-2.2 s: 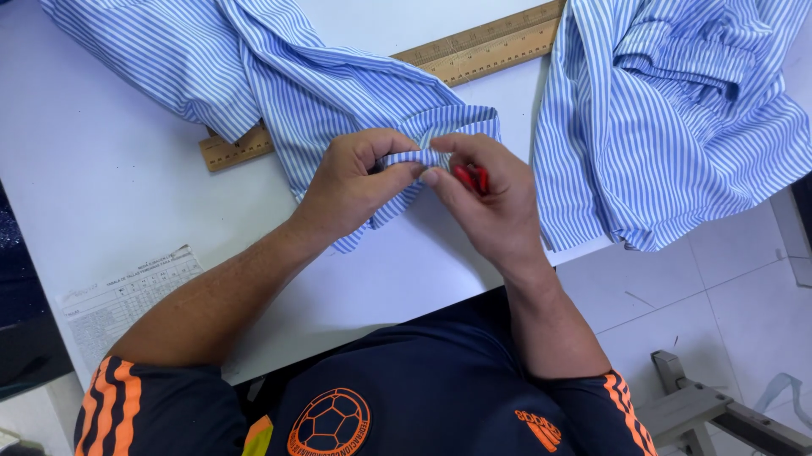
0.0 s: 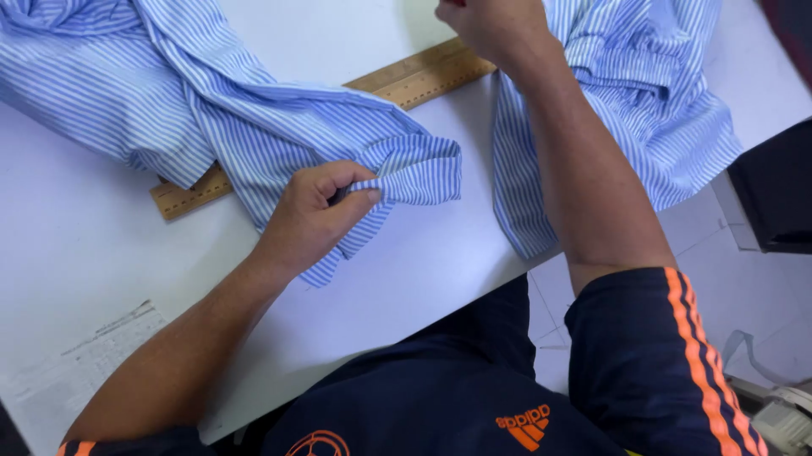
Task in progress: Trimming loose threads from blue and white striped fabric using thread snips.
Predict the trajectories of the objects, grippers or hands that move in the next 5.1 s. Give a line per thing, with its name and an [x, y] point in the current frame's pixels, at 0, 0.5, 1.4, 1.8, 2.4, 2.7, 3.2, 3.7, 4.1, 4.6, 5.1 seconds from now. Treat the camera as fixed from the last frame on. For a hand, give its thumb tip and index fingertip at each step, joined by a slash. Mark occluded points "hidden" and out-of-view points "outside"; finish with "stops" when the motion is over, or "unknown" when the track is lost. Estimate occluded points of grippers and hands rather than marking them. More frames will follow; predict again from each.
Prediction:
red thread snips: hidden [449, 18] [423, 154] [427, 143] [410, 201] stops

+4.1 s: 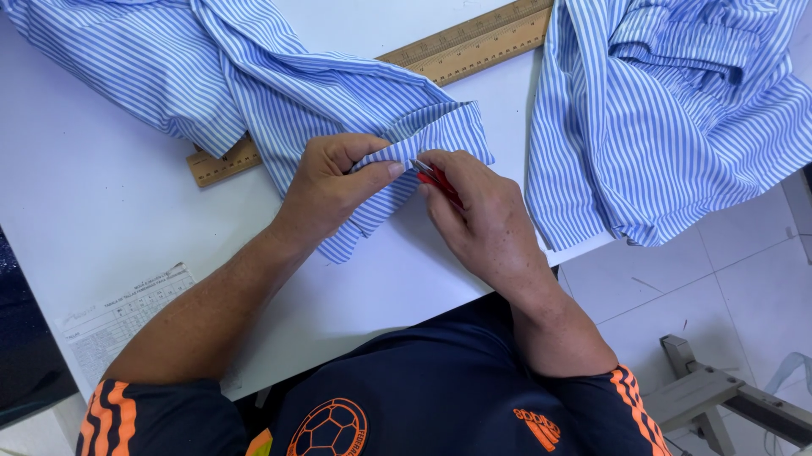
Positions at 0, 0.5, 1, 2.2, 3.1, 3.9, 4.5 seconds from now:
red thread snips: [438, 180] [442, 181] [442, 182] [464, 166] [445, 184] [459, 209] [447, 185]
right hand: [426, 182]/[421, 156] [430, 182]/[422, 161] [428, 183]/[421, 160] [448, 169]/[451, 146] [428, 190]/[427, 164] [439, 186]/[440, 157] [427, 191]/[427, 166]

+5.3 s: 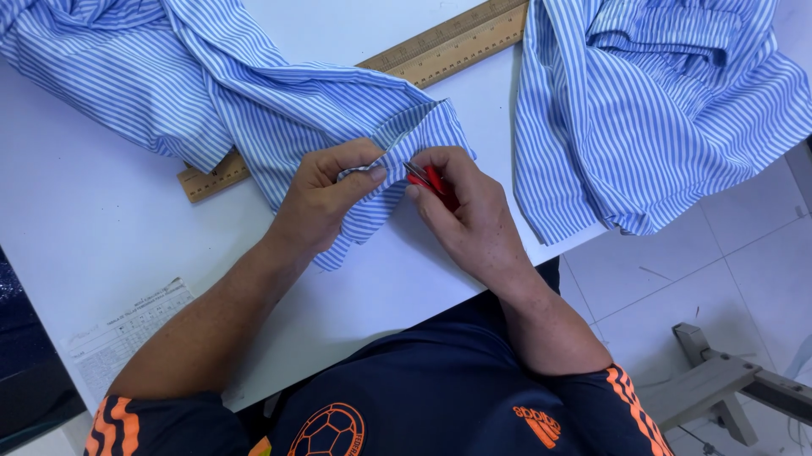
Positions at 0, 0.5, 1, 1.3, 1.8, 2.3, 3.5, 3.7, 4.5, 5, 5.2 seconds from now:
red thread snips: [431, 184] [426, 186] [429, 200] [433, 207] [440, 211] [433, 184] [429, 186] [428, 185] [423, 192] [435, 179] [435, 184]
left hand: [389, 171]/[401, 175] [400, 179]/[391, 191] [401, 181]/[391, 196] [400, 181]/[391, 194] [403, 185]/[397, 194] [385, 165]/[395, 162] [389, 163]/[393, 182] [385, 161]/[388, 185] [388, 165]/[388, 192] [400, 177]/[388, 198] [399, 180]/[385, 201]

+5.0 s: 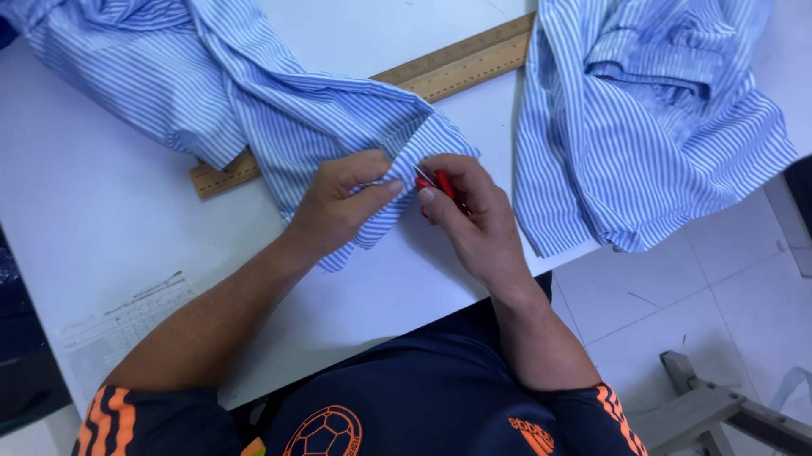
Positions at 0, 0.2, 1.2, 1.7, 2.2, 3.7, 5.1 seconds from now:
left hand: [404, 184]/[392, 203] [403, 187]/[389, 206] [396, 184]/[402, 197] [395, 166]/[406, 161] [388, 161]/[391, 161] [399, 180]/[396, 180] [401, 176]/[402, 181]
right hand: [423, 190]/[424, 162] [427, 194]/[428, 164] [407, 183]/[406, 178] unknown

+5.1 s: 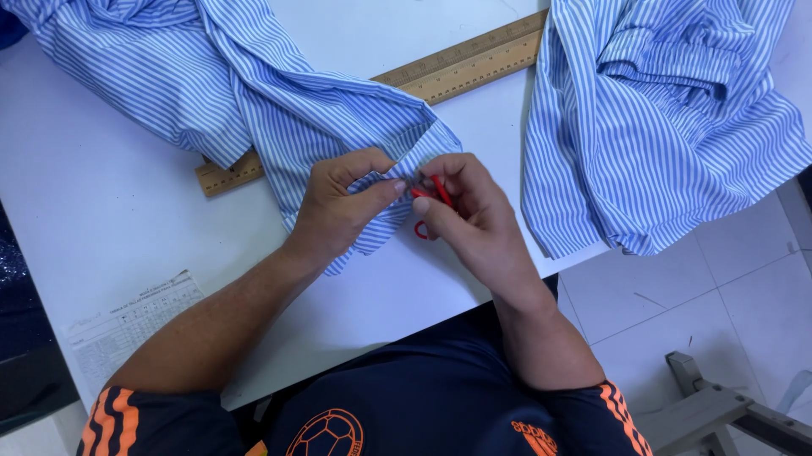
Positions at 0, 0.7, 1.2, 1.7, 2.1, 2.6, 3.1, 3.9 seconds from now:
red thread snips: [431, 199] [437, 195] [436, 194] [450, 193] [433, 192] [434, 192] [435, 187] [448, 215]
left hand: [406, 179]/[407, 184] [406, 180]/[409, 175] [406, 181]/[405, 187] [396, 169]/[401, 167] [394, 173]/[403, 159] [394, 176]/[400, 162] [407, 178]/[409, 182] [412, 182]/[407, 191]
right hand: [418, 196]/[426, 168] [420, 195]/[420, 166] [419, 197]/[421, 168] [433, 193]/[435, 165] [418, 192]/[417, 163] [423, 191]/[419, 163] [420, 191]/[418, 165] [435, 191]/[436, 163]

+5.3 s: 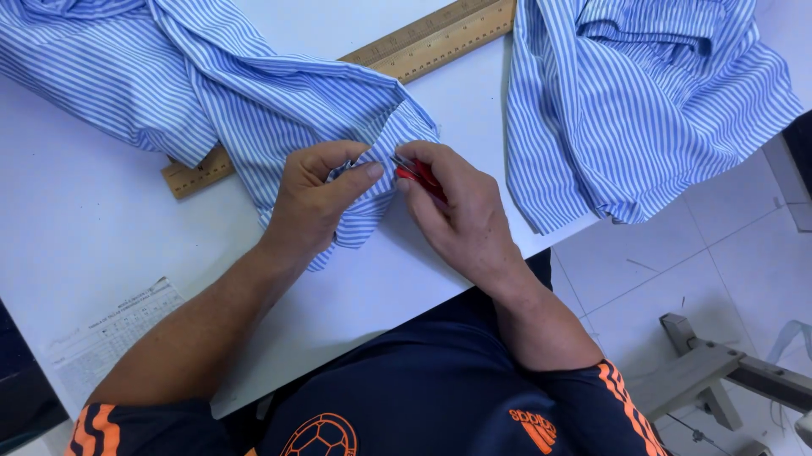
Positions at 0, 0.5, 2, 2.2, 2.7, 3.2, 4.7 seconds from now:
red thread snips: [420, 177] [420, 195] [447, 170] [428, 176] [421, 177] stops
blue and white striped garment: [275, 108] [271, 105] [271, 111] [269, 104] [269, 103] [275, 104] [265, 94]
right hand: [403, 179]/[398, 149] [401, 182]/[402, 142] [428, 168]/[434, 140] [406, 181]/[409, 143] [398, 179]/[399, 148] [403, 173]/[403, 141] [403, 180]/[403, 144]

